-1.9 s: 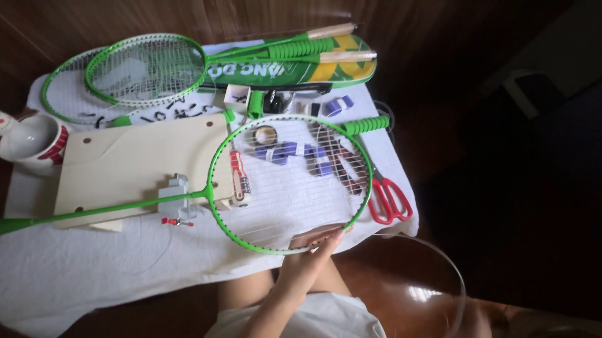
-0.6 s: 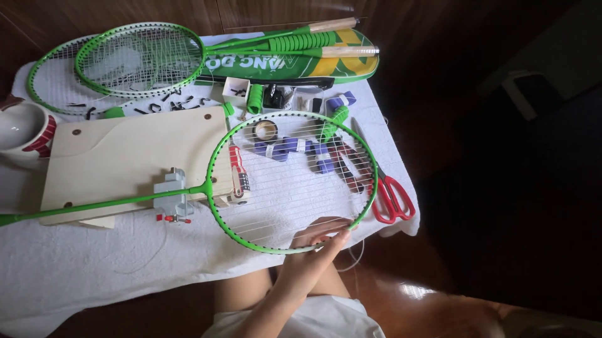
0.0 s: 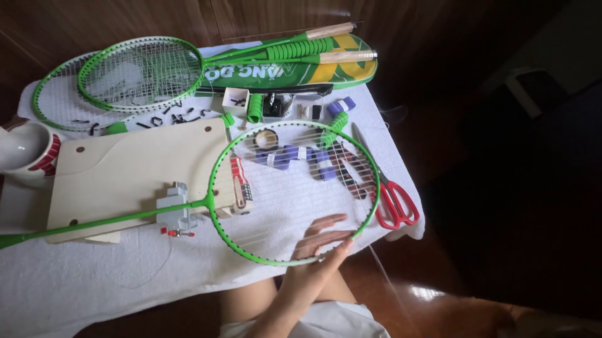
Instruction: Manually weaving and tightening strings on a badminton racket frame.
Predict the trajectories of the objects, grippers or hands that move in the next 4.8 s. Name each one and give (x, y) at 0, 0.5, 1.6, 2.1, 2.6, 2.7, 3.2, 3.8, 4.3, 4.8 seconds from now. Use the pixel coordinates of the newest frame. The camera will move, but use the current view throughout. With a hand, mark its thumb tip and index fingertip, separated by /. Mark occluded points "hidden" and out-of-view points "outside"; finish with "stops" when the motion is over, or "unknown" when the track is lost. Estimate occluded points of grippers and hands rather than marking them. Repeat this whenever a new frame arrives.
white racket string: (388, 277) (372, 265) (387, 273) (394, 279) (373, 269) (370, 268) (366, 258) (391, 271) (366, 248) (356, 254)
right hand: (395, 309)/(390, 306) (447, 313)/(441, 304) (449, 270)/(442, 256) (407, 316)/(394, 313) unknown

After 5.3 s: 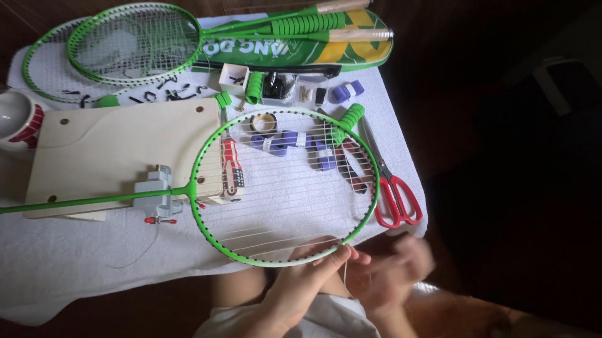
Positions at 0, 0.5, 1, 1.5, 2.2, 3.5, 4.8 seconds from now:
green and white badminton racket, partly strung: (278, 187) (275, 179) (274, 179) (278, 172) (280, 162) (274, 170) (279, 178)
white racket string: (345, 272) (354, 259) (344, 244) (348, 244) stops
left hand: (345, 249)/(355, 258) (349, 295)/(352, 290) (333, 286)/(336, 292) (343, 297)/(343, 300) (356, 310)/(340, 302) (355, 312)/(339, 305) (353, 299)/(349, 304)
right hand: (380, 269)/(377, 248) (375, 156)/(354, 145) (377, 154)/(354, 145) (379, 169)/(352, 169) (357, 194)/(352, 186) (368, 129)/(362, 114) (361, 215)/(361, 209)

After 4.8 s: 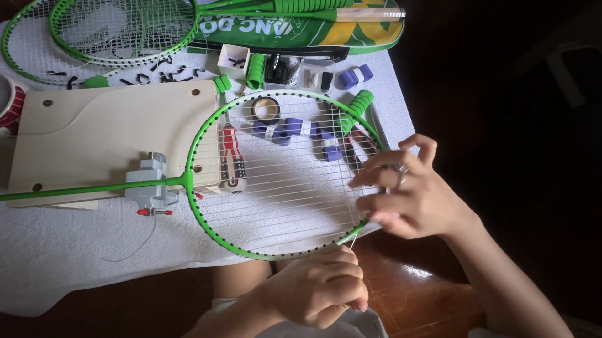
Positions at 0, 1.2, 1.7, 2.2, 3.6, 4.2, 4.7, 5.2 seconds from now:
white racket string: (354, 243) (368, 256) (346, 251) (429, 237) (377, 272) (397, 259) (336, 271) (385, 315)
right hand: (366, 213)/(365, 206) (411, 233)/(401, 240) (317, 292)/(319, 258) unknown

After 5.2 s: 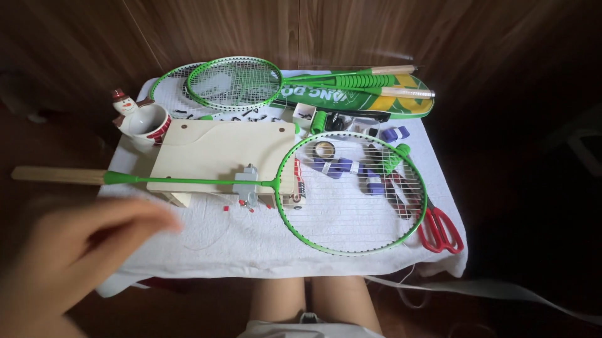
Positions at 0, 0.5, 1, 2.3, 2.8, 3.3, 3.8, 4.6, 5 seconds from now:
white racket string: (433, 286) (387, 277) (468, 222) outside (428, 333) (414, 296) (402, 304) (410, 292) (405, 294)
left hand: (156, 227)/(167, 219) (362, 225)/(357, 236) (156, 155)/(156, 180) outside (268, 327)/(267, 325) outside (379, 325)/(367, 324) (392, 303)/(388, 297) (382, 301)/(379, 292)
right hand: (552, 305)/(529, 257) (394, 260)/(393, 218) (447, 251)/(434, 207) unknown

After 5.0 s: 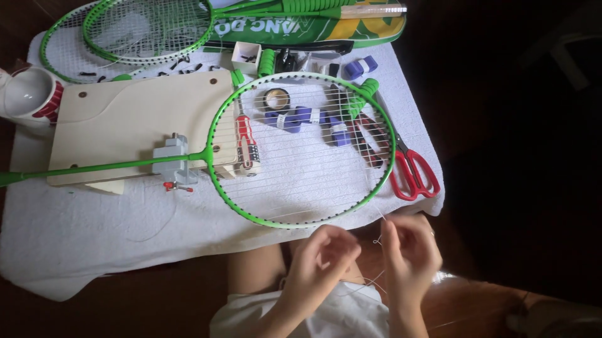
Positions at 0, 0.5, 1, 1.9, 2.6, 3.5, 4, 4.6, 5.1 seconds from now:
white racket string: (378, 240) (376, 238) (380, 236) (384, 231) (383, 228) (357, 218) stops
left hand: (354, 251)/(352, 241) (367, 209)/(367, 203) (364, 212)/(361, 205) (362, 214)/(361, 204) (361, 214)/(360, 207) (345, 207)/(355, 213) stops
right hand: (386, 227)/(389, 225) (382, 219)/(385, 215) (373, 221)/(378, 220) (371, 221)/(383, 216) (370, 220)/(379, 212) (360, 219)/(364, 215) (367, 218)/(369, 214) stops

